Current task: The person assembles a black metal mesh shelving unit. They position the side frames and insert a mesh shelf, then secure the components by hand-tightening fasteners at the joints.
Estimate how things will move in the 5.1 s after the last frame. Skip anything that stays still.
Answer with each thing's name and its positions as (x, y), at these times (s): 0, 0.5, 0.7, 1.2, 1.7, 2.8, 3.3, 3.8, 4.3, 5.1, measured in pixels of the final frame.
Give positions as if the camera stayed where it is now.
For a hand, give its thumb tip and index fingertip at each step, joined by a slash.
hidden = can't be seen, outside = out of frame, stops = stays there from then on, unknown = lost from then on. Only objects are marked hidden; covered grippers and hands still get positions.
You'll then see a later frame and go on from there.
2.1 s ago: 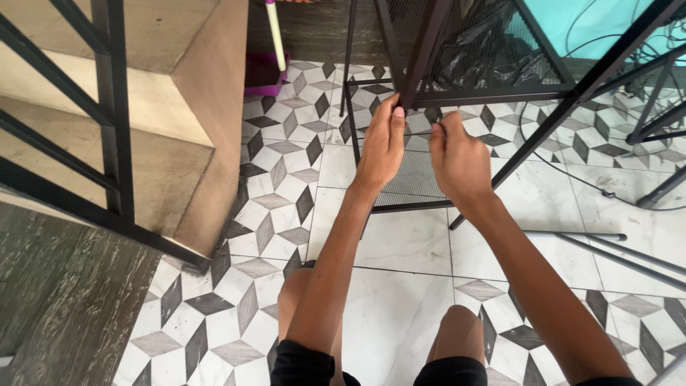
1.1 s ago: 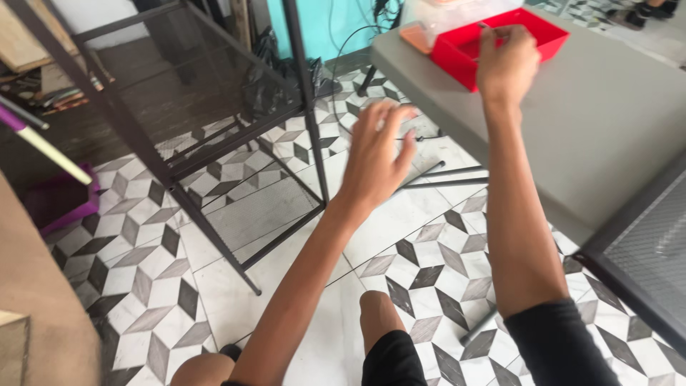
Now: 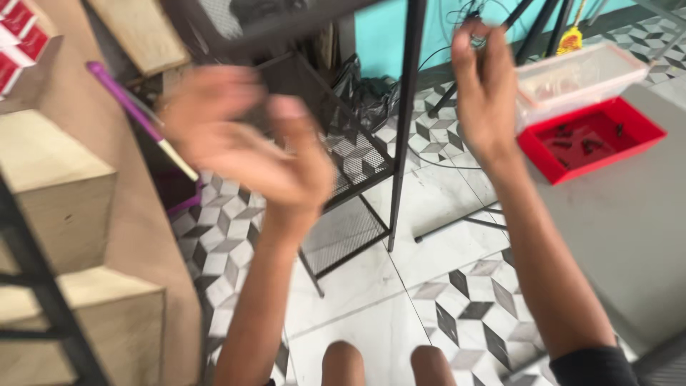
black metal side frame: (409, 75) outside outside outside outside outside outside outside outside outside
left hand: (283, 99)/(233, 89) outside outside unknown
right hand: (458, 44)/(462, 44) outside outside unknown

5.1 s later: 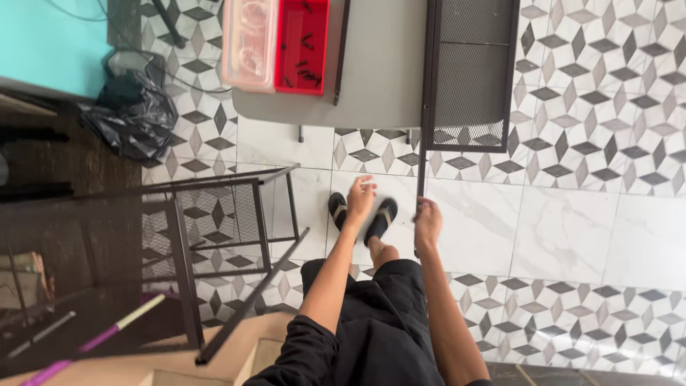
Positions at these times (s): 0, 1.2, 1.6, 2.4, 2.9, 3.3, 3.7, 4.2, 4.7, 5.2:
black mesh shelving unit: (150, 257) (150, 257) (136, 234) (126, 225) (155, 234) (163, 243) (152, 234) (148, 228) (145, 224) (147, 212)
left hand: (370, 185)/(371, 177) (210, 364)/(217, 347) (157, 327)/(168, 309) (143, 334)/(150, 318) (138, 342)/(158, 324) (133, 350)/(154, 328) (137, 349)/(149, 326) (97, 346)/(112, 322) outside outside
right hand: (426, 202)/(417, 199) (255, 317)/(263, 324) (178, 360)/(195, 347) (186, 330)/(199, 332) (185, 328)/(196, 326) (186, 330)/(202, 329) (177, 344)/(177, 335) (171, 330)/(180, 320) (195, 296)/(217, 298) (197, 294)/(216, 298)

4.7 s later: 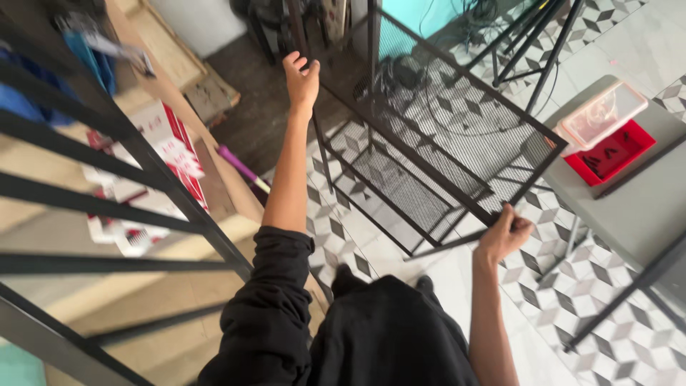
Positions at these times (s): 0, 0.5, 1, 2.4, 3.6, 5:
black mesh shelving unit: (423, 145) (423, 134) (416, 112) (451, 247) (473, 296) (439, 331)
left hand: (316, 64)/(296, 54) (311, 54)/(300, 39) (288, 85)/(270, 73) (348, 269)/(334, 268) (387, 301)/(376, 299) (379, 295)/(382, 285)
right hand: (510, 206)/(515, 222) (523, 206)/(522, 221) (545, 122)/(548, 138) (417, 198)/(416, 195) (428, 220)/(425, 218) (430, 336)/(426, 325)

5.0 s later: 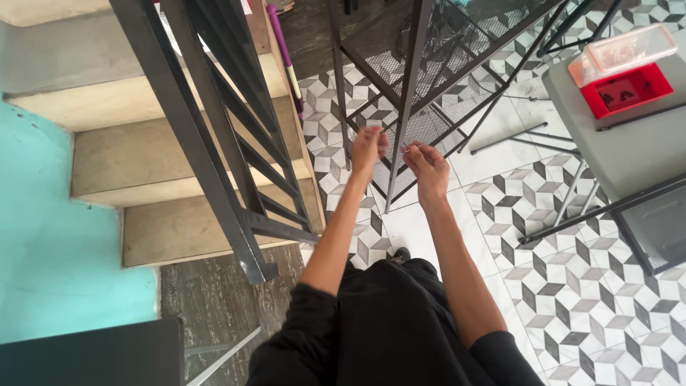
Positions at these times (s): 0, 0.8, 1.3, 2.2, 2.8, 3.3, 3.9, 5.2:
black mesh shelving unit: (439, 75) (439, 75) (405, 75) (425, 69) (426, 77) (455, 81) (461, 77) (449, 69)
small metal hex key: hidden hidden (393, 134) (412, 123) hidden hidden hidden hidden
left hand: (378, 131)/(383, 128) (376, 114)/(379, 117) (396, 111)/(399, 118) (353, 38)/(349, 41) (377, 61)/(374, 67) (434, 103)/(423, 105) (406, 98)/(409, 87) (428, 109)/(427, 110)
right hand: (415, 149)/(413, 146) (397, 142)/(398, 150) (388, 139)/(393, 150) (399, 131)/(423, 110) (457, 123)/(475, 109) (512, 117)/(529, 117) (485, 145)/(475, 157) (430, 134)/(422, 135)

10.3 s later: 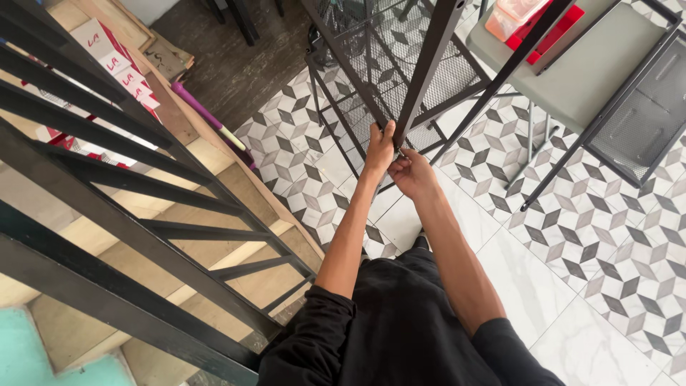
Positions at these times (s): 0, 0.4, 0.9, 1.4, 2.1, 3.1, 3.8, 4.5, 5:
small metal hex key: (402, 154) (401, 154) (404, 148) hidden hidden (424, 157) (417, 162) (413, 160) (408, 156)
right hand: (405, 149)/(404, 152) (406, 151)/(406, 158) (403, 153)/(405, 155) (416, 154)/(403, 153) (392, 171)/(389, 166) (424, 154)/(420, 158) (420, 158)/(420, 163) (414, 159)/(409, 167) (406, 159)/(414, 172)

